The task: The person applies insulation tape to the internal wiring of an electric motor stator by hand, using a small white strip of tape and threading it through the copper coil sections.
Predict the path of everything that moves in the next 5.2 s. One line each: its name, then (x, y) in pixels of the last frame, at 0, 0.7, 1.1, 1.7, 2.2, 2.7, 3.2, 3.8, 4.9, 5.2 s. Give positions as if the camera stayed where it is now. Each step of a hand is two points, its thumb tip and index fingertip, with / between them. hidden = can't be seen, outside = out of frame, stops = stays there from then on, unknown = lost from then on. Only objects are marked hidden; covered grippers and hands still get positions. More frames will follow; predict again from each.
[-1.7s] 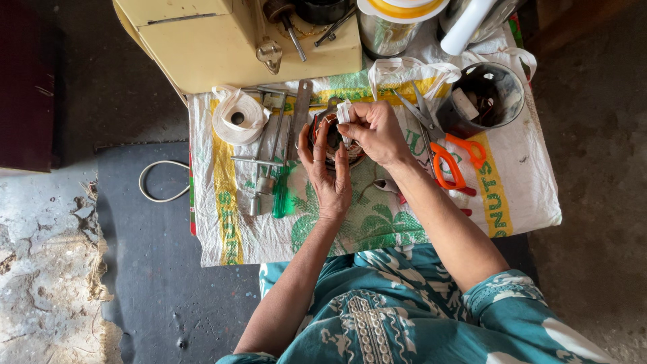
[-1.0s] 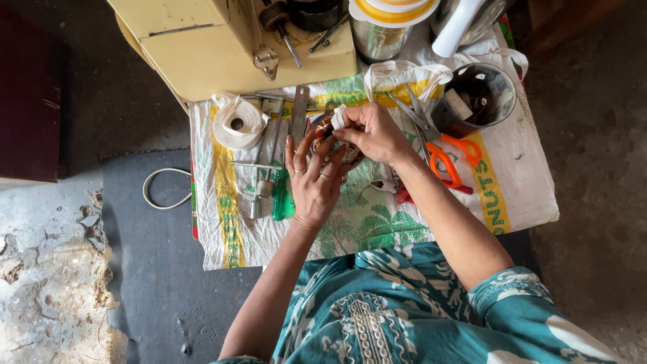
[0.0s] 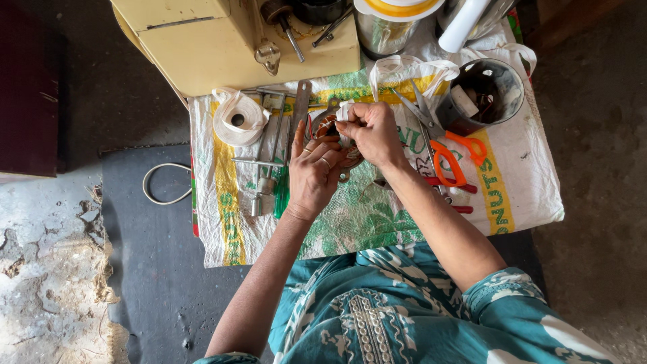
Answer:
white cloth tape strip: (345, 113) (349, 123) (349, 130) (352, 138) (359, 145) (399, 172) (397, 164) (392, 152) (383, 139) (386, 135)
left hand: (340, 161)/(342, 157) (343, 161)/(342, 155) (346, 160)/(339, 148) (341, 160)/(339, 156) (338, 161)/(344, 157) (337, 159)/(341, 157) (335, 158)/(338, 156) (341, 157)/(339, 158) (341, 161)/(342, 134) (348, 167)/(346, 150)
right hand: (336, 125)/(351, 133) (343, 147)/(347, 143) (348, 156)/(344, 146) (351, 167)/(351, 157) (364, 174)/(365, 166) (440, 208)/(447, 199) (437, 170)/(445, 170) (348, 155)/(359, 171) (352, 159)/(353, 155) (354, 159)/(355, 156)

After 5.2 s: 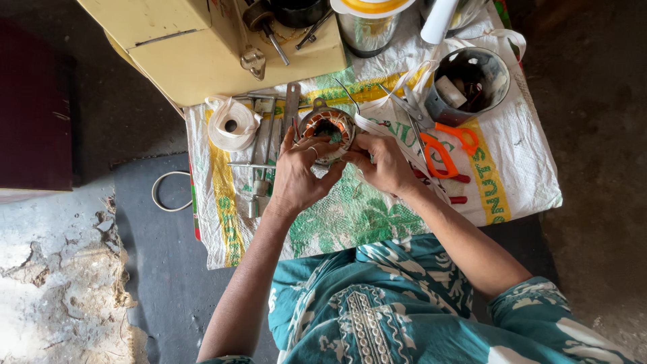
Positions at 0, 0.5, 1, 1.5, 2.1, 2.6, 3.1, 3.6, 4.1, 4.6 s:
white cloth tape strip: (376, 129) (372, 129) (371, 127) (368, 125) (366, 127) (378, 134) (378, 127) (390, 156) (376, 142) (365, 136)
left hand: (339, 164)/(336, 148) (336, 152)/(336, 145) (340, 152)/(335, 144) (337, 153)/(337, 144) (342, 156)/(336, 146) (338, 154)/(332, 150) (328, 153)/(331, 150) (317, 155)/(323, 155) (316, 150)/(318, 153) (322, 156)/(319, 155)
right hand: (345, 156)/(347, 153) (345, 157)/(346, 154) (350, 157)/(352, 153) (351, 160)/(354, 146) (353, 162)/(350, 152) (351, 153)/(351, 146) (352, 149)/(353, 136) (422, 143)/(418, 148) (371, 89)/(386, 82) (330, 68)/(328, 67)

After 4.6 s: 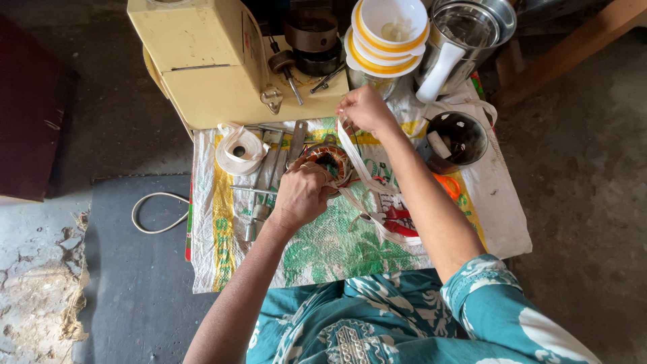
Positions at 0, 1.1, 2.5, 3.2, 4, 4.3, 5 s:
white cloth tape strip: (364, 174) (418, 203) (412, 234) (404, 206) (374, 220) (407, 235) (411, 209)
right hand: (339, 111)/(337, 110) (441, 193)/(442, 174) (348, 204)/(352, 199) (414, 220)/(413, 218) (408, 229)/(407, 218) (419, 255)/(420, 245) (424, 170)/(429, 165)

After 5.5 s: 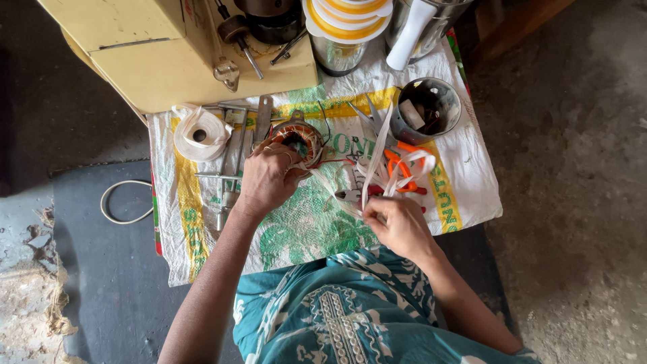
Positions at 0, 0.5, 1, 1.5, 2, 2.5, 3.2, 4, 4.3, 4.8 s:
white cloth tape strip: (380, 187) (375, 201) (376, 214) (376, 214) (371, 216) (378, 201) (367, 214) (361, 212) stops
right hand: (366, 220)/(366, 220) (374, 142)/(386, 136) (358, 180)/(359, 174) (357, 163)/(367, 161) (356, 169)/(363, 166) (371, 163)/(373, 156) (355, 181)/(348, 176) (339, 171)/(331, 169) (339, 170)/(331, 168) (334, 169)/(328, 164)

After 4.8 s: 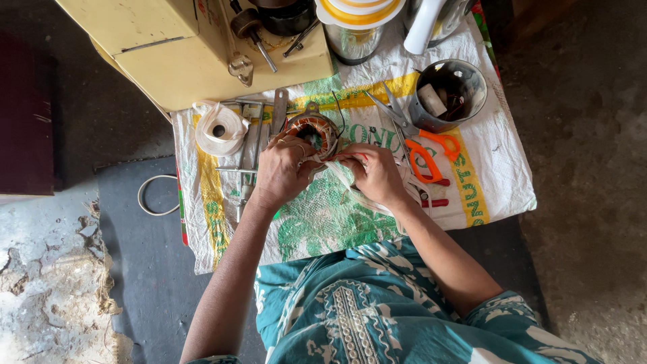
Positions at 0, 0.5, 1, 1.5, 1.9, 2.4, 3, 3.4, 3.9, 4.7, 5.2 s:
white cloth tape strip: (372, 202) (390, 187) (379, 183) (386, 199) (386, 197) (387, 197) (383, 195) (375, 189) (367, 193) (361, 176) (362, 176)
right hand: (345, 160)/(340, 155) (337, 163)/(336, 156) (343, 162)/(337, 158) (328, 144)/(309, 141) (315, 146)/(314, 148) (313, 151)/(321, 154) (325, 142)/(310, 136) (315, 137)/(305, 134) (306, 102)/(312, 100) (412, 67)/(410, 53) (321, 131)/(320, 132)

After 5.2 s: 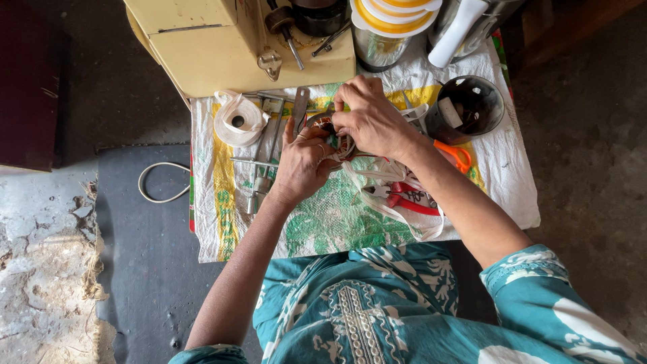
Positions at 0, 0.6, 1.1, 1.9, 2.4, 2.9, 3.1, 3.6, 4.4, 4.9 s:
white cloth tape strip: (379, 177) (384, 99) (365, 149) (365, 143) (367, 90) (408, 75) (385, 109) (399, 109) (384, 105) (379, 97)
right hand: (342, 130)/(342, 131) (477, 11)/(473, 13) (347, 136)/(341, 127) (351, 134)/(348, 122) (380, 60)/(387, 67) (456, 30)/(451, 19) (366, 111)/(362, 96) (335, 131)/(339, 126) (338, 113)/(347, 109) (336, 97)/(344, 96)

